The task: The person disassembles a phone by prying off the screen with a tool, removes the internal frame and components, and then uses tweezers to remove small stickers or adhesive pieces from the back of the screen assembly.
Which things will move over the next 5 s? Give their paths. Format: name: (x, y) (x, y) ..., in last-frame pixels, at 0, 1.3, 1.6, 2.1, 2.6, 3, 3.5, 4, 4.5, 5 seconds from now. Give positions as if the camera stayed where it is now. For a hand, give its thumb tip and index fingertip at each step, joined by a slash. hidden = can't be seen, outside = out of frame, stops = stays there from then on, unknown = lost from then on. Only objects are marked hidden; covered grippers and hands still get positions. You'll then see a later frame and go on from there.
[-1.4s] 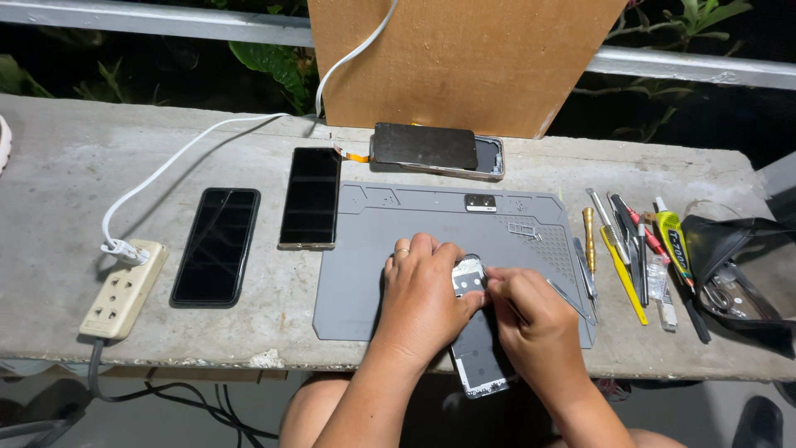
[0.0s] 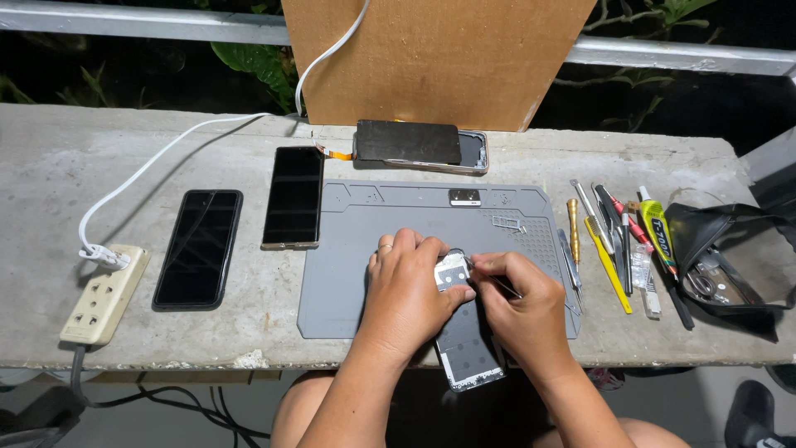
metal tweezers: (500, 284) (505, 293) (502, 294) (508, 295) (523, 322) (533, 343) (549, 380) (544, 385) (535, 383) (531, 386)
right hand: (482, 273)/(480, 274) (484, 280)/(483, 279) (485, 282)/(483, 283) (486, 284)/(487, 286) (503, 311)/(504, 314) (512, 333)/(512, 340) (521, 370)/(525, 374) (523, 369)/(526, 376) (514, 364)/(516, 370) (513, 366)/(511, 371)

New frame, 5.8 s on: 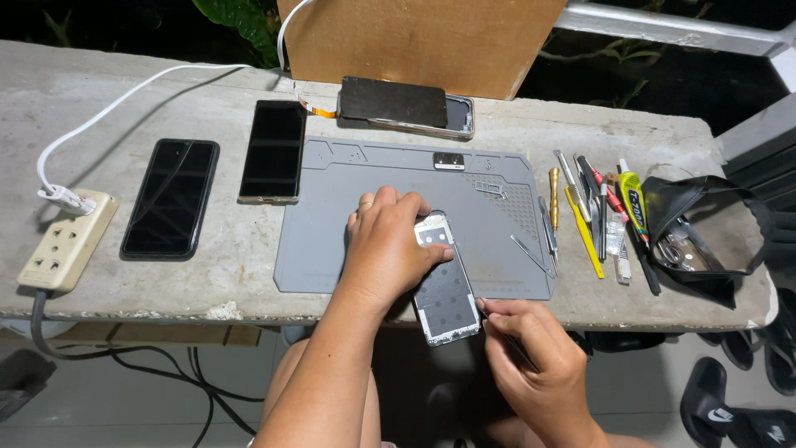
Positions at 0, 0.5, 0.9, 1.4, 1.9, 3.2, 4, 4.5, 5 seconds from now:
metal tweezers: (512, 343) (509, 343) (506, 342) (500, 335) (503, 342) (517, 337) (500, 337) (502, 335) (519, 318)
right hand: (491, 324)/(492, 329) (489, 324)/(488, 328) (487, 320)/(485, 325) (483, 316)/(479, 319) (489, 322)/(484, 326) (495, 316)/(495, 318) (488, 317)/(482, 318) (489, 314)/(482, 315) (496, 307)/(497, 308)

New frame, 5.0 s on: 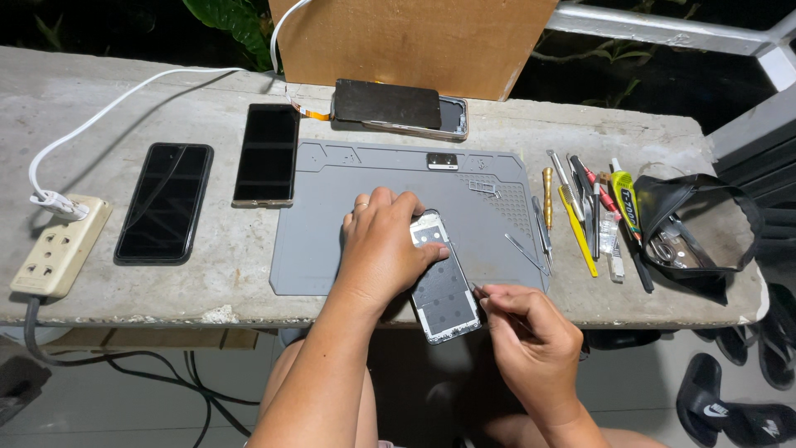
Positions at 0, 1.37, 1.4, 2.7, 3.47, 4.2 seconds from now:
metal tweezers: (512, 316) (518, 302) (518, 302) (504, 297) (509, 291) (515, 291)
left hand: (449, 252)/(420, 217) (466, 273)/(464, 274) (465, 272)/(463, 272) (459, 255)/(455, 262) (456, 253)/(454, 261) (388, 197)/(367, 234)
right hand: (490, 306)/(491, 307) (492, 296)/(500, 289) (492, 297)/(499, 288) (483, 296)/(487, 285) (485, 290)/(489, 283) (491, 284)/(494, 273)

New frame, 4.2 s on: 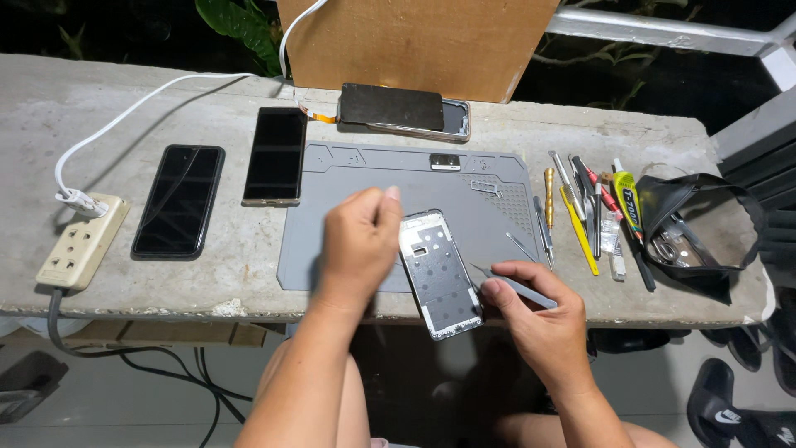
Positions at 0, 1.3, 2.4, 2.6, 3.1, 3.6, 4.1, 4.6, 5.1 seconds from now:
metal tweezers: (516, 287) (528, 287) (516, 314) (519, 311) (530, 297) (540, 294) (610, 276) (544, 269) (505, 236)
left hand: (391, 195)/(371, 231) (456, 298)/(443, 234) (456, 298)/(443, 236) (457, 297)/(443, 236) (456, 298)/(443, 237) (498, 286)/(485, 286) (436, 223)/(424, 241) (371, 207)/(347, 201) (414, 230)/(407, 208)
right hand: (492, 281)/(495, 270) (495, 292)/(501, 282) (487, 309)/(489, 306) (490, 307)/(492, 302) (498, 297)/(504, 297) (503, 290)/(509, 289) (583, 260)/(582, 272) (512, 266)/(514, 254) (476, 238)/(483, 222)

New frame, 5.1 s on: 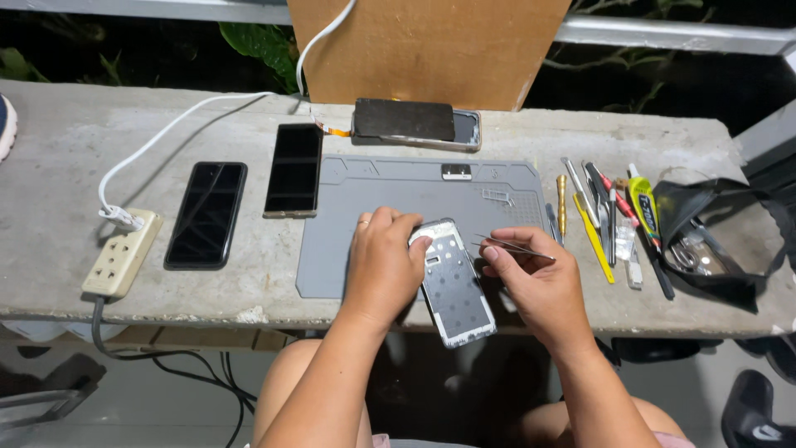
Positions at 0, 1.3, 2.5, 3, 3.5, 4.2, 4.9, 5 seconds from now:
phone frame with gray and silver interior: (451, 283) (462, 290) (462, 292) (464, 291) (469, 285) (434, 252) (420, 258) (420, 257)
metal tweezers: (515, 248) (525, 246) (528, 243) (526, 246) (527, 245) (538, 249) (507, 275) (507, 275)
left hand: (426, 242)/(419, 221) (463, 224)/(465, 236) (462, 229)/(462, 237) (409, 200)/(408, 213) (500, 295)/(450, 237) (453, 280)/(456, 225) (454, 267)/(461, 247) (454, 267)/(461, 246)
right hand: (486, 250)/(493, 234) (503, 243)/(509, 231) (506, 243)/(514, 230) (500, 246)/(503, 233) (506, 241)/(507, 225) (513, 246)/(518, 236) (488, 264)/(491, 265) (487, 264)/(489, 265)

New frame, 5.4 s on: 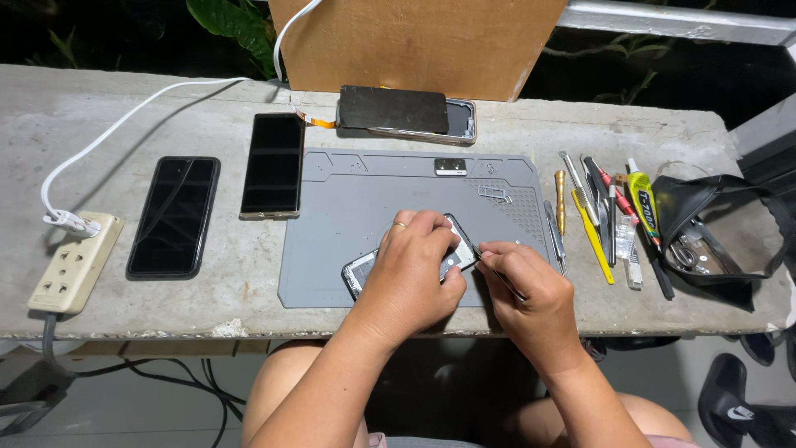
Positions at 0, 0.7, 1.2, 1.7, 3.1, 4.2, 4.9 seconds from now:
metal tweezers: (501, 277) (501, 279) (505, 276) (501, 276) (500, 276) (588, 242) (570, 240)
left hand: (451, 270)/(454, 252) (451, 273)/(454, 248) (451, 273)/(453, 249) (452, 273)/(453, 250) (451, 273)/(452, 250) (483, 250)/(481, 260) (610, 368)/(644, 347)
right hand: (485, 264)/(484, 269) (481, 261)/(481, 273) (481, 261)/(484, 268) (481, 261)/(480, 271) (482, 259)/(478, 272) (575, 233)/(571, 237) (543, 238)/(552, 234)

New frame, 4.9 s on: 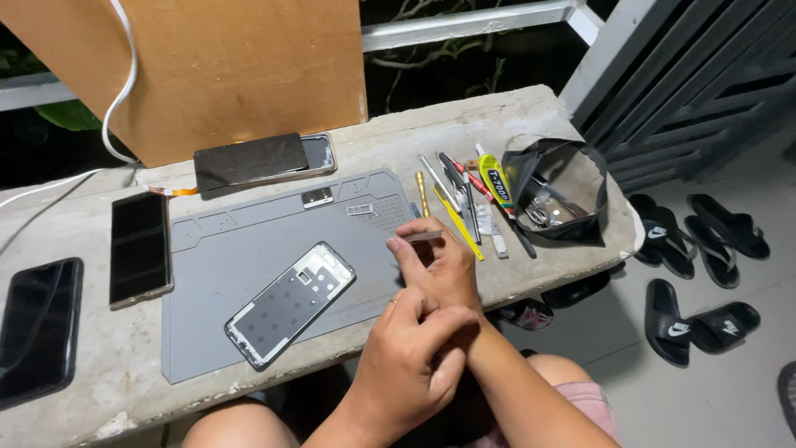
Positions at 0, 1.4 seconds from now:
metal tweezers: (418, 236) (387, 271)
left hand: (456, 343)/(475, 316) (327, 302)/(327, 250)
right hand: (395, 241)/(401, 235) (366, 280)/(364, 268)

